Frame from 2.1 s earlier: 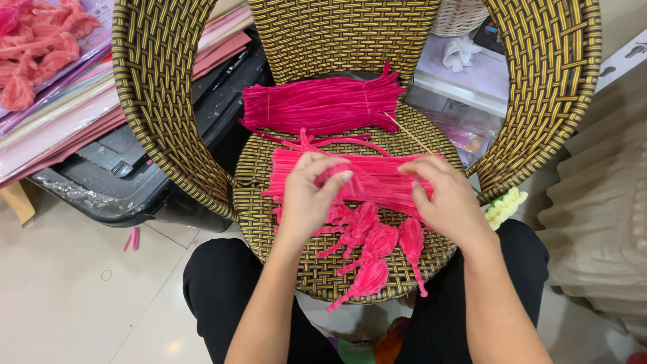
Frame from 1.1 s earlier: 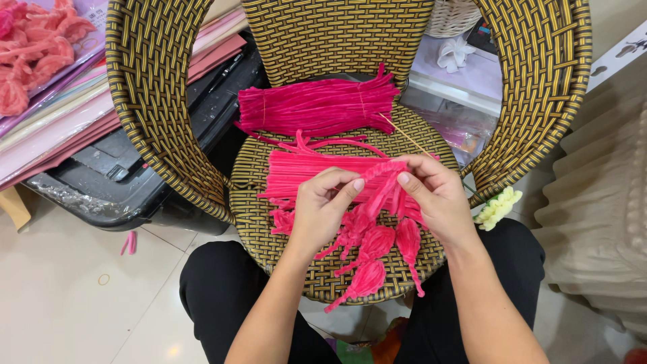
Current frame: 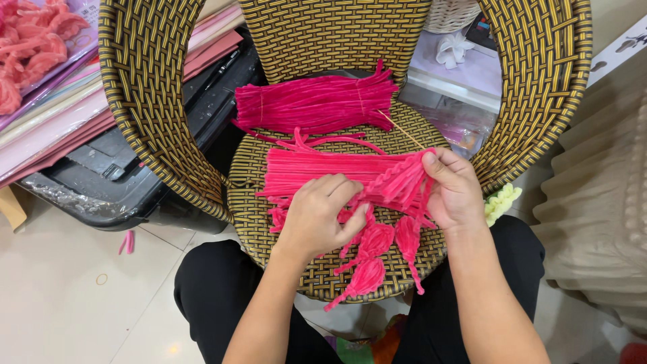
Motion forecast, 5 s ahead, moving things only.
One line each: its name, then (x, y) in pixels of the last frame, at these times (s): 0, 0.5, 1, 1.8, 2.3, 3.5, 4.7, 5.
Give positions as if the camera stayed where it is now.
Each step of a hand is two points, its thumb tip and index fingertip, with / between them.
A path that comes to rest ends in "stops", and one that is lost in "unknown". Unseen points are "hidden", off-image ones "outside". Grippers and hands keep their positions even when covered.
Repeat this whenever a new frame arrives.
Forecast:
pink pipe-cleaner petal: (404, 177) (478, 151) (380, 190) (358, 165) (370, 180) (368, 184) stops
left hand: (365, 205)/(361, 193) (338, 193)/(326, 205) (387, 198)/(384, 167) (353, 176)/(350, 168) (385, 186)/(375, 188) (379, 193)/(377, 186) (372, 185)/(365, 181) (381, 199)/(374, 190)
right hand: (429, 155)/(425, 157) (506, 131)/(504, 133) (387, 185)/(377, 196) (376, 181)/(377, 191) (384, 177)/(382, 178) (383, 179)/(385, 174) (387, 170)/(392, 169) (385, 168)/(387, 170)

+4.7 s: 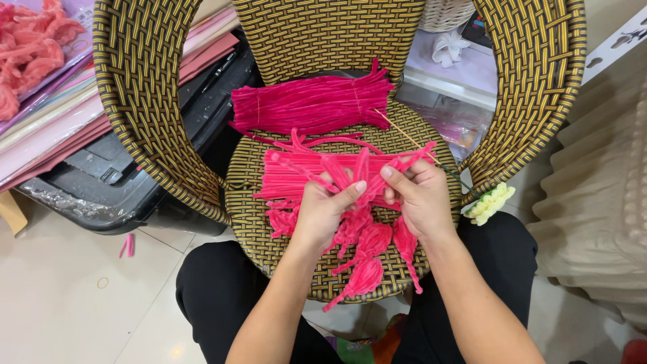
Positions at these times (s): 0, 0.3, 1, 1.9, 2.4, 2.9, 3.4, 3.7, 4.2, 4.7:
pink pipe-cleaner petal: (362, 184) (364, 184) (368, 191) (374, 198) (370, 211) (367, 219) (377, 204) (383, 212) (387, 218) (353, 179)
left hand: (367, 184)/(360, 181) (377, 198)/(370, 189) (376, 192)/(369, 183) (370, 196)/(370, 192) (371, 206)/(380, 215) (379, 216)/(379, 228) (368, 204)/(369, 221) (377, 212)/(378, 232) (387, 211)/(373, 230) (349, 185)/(351, 196)
right hand: (383, 169)/(388, 168) (380, 167)/(382, 169) (372, 177)/(377, 179) (363, 183)/(369, 187) (368, 182)/(355, 191) (367, 196)/(357, 193) (388, 190)/(387, 186) (393, 195)/(392, 187) (366, 181)/(370, 177) (363, 186)/(365, 185)

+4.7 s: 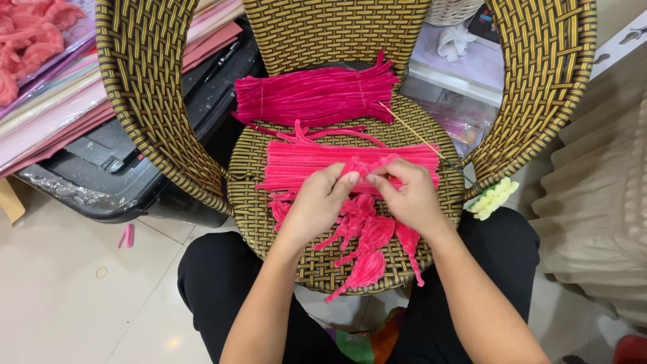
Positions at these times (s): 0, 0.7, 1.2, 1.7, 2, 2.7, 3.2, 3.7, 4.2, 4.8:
pink pipe-cleaner petal: (358, 170) (374, 191) (372, 184) (364, 167) (372, 171) (387, 198) (388, 195) (368, 166) (374, 175) (367, 179)
left hand: (354, 176)/(355, 188) (362, 206)/(362, 208) (369, 184)/(377, 203) (357, 172)/(355, 179) (371, 180)/(368, 172) (386, 188)/(377, 212) (385, 191)/(388, 208) (365, 167)/(362, 181) (371, 178)/(365, 186) (373, 182)/(377, 169)
right hand: (367, 178)/(370, 177) (371, 182)/(381, 185) (372, 183)/(378, 187) (363, 169)/(368, 176) (370, 165)/(382, 178) (388, 186)/(375, 188) (385, 181)/(390, 186) (376, 166)/(370, 169) (383, 167)/(376, 165) (375, 170)/(377, 164)

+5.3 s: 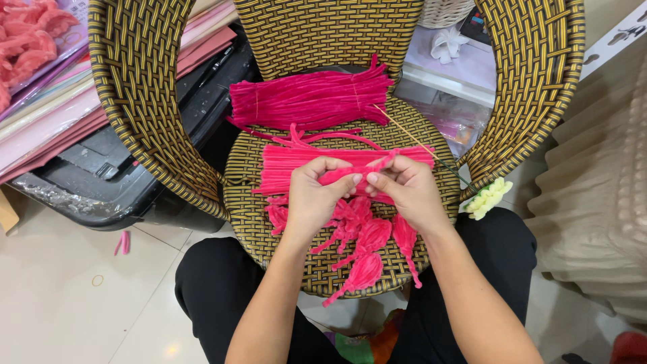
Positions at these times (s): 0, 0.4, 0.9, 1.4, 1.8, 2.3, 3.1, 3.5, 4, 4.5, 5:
pink pipe-cleaner petal: (346, 177) (341, 156) (392, 174) (387, 175) (384, 172) (380, 167) (379, 177) (384, 182) (370, 179) (377, 199) (366, 182)
left hand: (359, 178)/(351, 163) (357, 163)/(358, 167) (384, 195)/(387, 195) (384, 193)/(383, 181) (381, 187)/(376, 180) (373, 173)/(372, 171) (384, 189)/(379, 189) (382, 195)/(378, 190) (380, 195)/(366, 169) (387, 204)/(382, 211) (368, 196)/(367, 192)
right hand: (368, 176)/(367, 166) (365, 179)/(367, 165) (392, 159)/(389, 156) (393, 152)/(391, 162) (393, 155)/(390, 157) (389, 171)/(394, 175) (384, 171)/(377, 167) (392, 160)/(386, 167) (378, 169)/(372, 153) (389, 178)/(379, 178) (368, 172)/(366, 168)

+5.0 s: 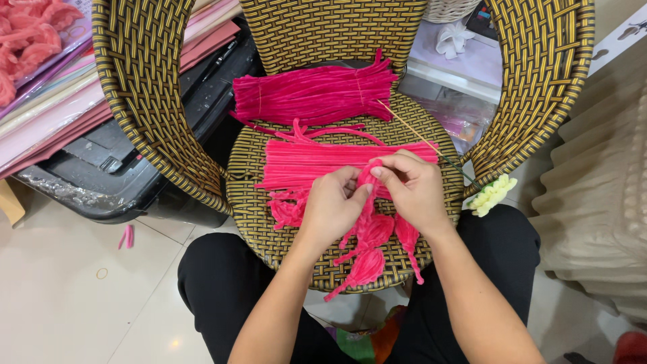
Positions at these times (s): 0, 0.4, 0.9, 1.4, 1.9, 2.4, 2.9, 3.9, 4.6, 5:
pink pipe-cleaner petal: (369, 178) (361, 171) (365, 169) (367, 174) (369, 175) (367, 177) (383, 171) (372, 168) (350, 161) (353, 163)
left hand: (370, 192)/(370, 188) (361, 184)/(359, 184) (364, 182)/(363, 181) (359, 183)/(363, 185) (356, 177)/(361, 177) (359, 180)/(357, 174) (384, 196)/(370, 175) (387, 187)/(378, 186) (369, 174)/(365, 173) (373, 176)/(368, 176)
right hand: (371, 168)/(369, 164) (369, 179)/(368, 172) (373, 176)/(367, 169) (367, 176)/(366, 168) (373, 176)/(374, 172) (373, 176)/(374, 174) (382, 170)/(375, 155) (376, 170)/(381, 172) (361, 179)/(360, 173) (366, 184)/(364, 177)

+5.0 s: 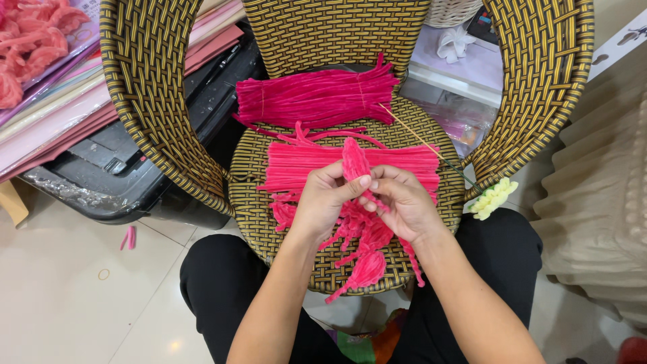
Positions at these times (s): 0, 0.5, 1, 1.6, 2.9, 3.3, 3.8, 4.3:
pink pipe-cleaner petal: (355, 165) (348, 163) (343, 171) (372, 187) (366, 178) (367, 177) stops
left hand: (375, 178)/(370, 178) (364, 168)/(361, 171) (362, 169)/(316, 122) (375, 192)/(377, 204) (371, 190)/(359, 181) (360, 181)/(360, 178) (370, 185)/(368, 182) (372, 186)/(374, 180)
right hand: (367, 186)/(366, 179) (364, 182)/(369, 178) (377, 180)/(373, 173) (377, 184)/(373, 176) (372, 177)/(372, 171) (373, 178)/(371, 172) (373, 177)/(373, 171) (370, 173)/(369, 164)

